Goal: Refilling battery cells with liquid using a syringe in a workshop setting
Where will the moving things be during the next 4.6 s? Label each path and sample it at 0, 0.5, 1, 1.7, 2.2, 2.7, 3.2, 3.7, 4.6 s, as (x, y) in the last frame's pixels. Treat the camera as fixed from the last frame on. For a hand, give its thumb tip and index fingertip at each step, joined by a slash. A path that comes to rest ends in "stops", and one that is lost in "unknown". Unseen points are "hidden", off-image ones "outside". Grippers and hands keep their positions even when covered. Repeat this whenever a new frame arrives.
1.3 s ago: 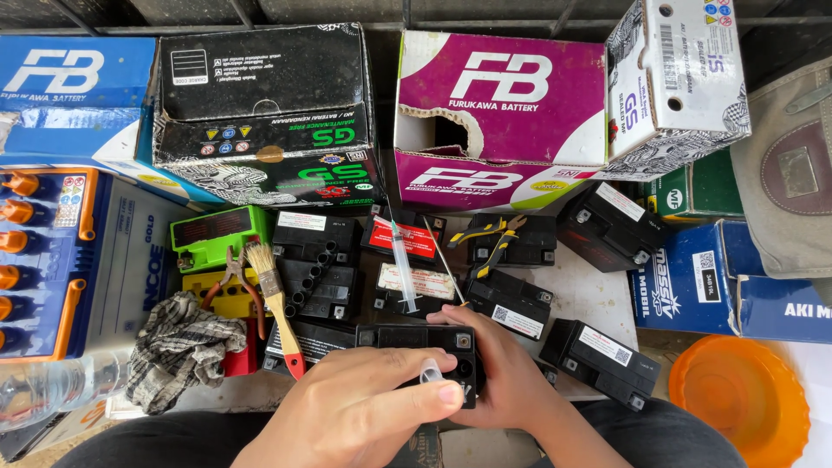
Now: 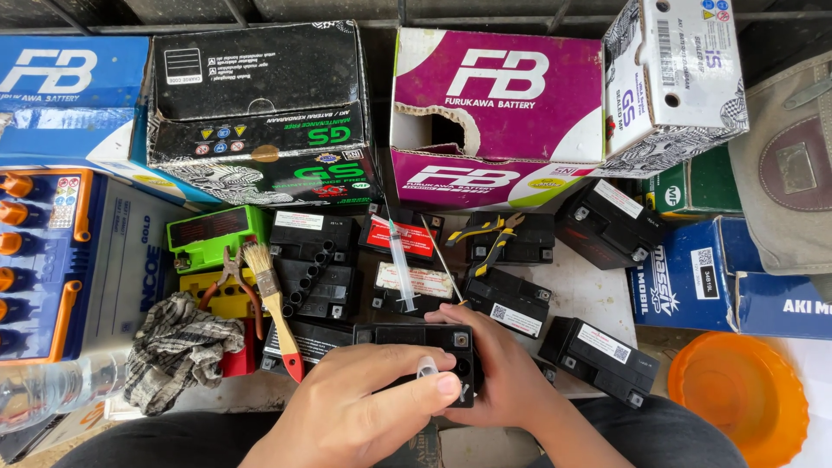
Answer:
left hand: (434, 392)/(446, 373) (429, 397)/(446, 385) (433, 398)/(442, 378) (430, 396)/(436, 372) (423, 389)/(442, 362) (428, 395)/(448, 375) (425, 396)/(454, 387) (426, 400)/(444, 391) (424, 394)/(440, 385)

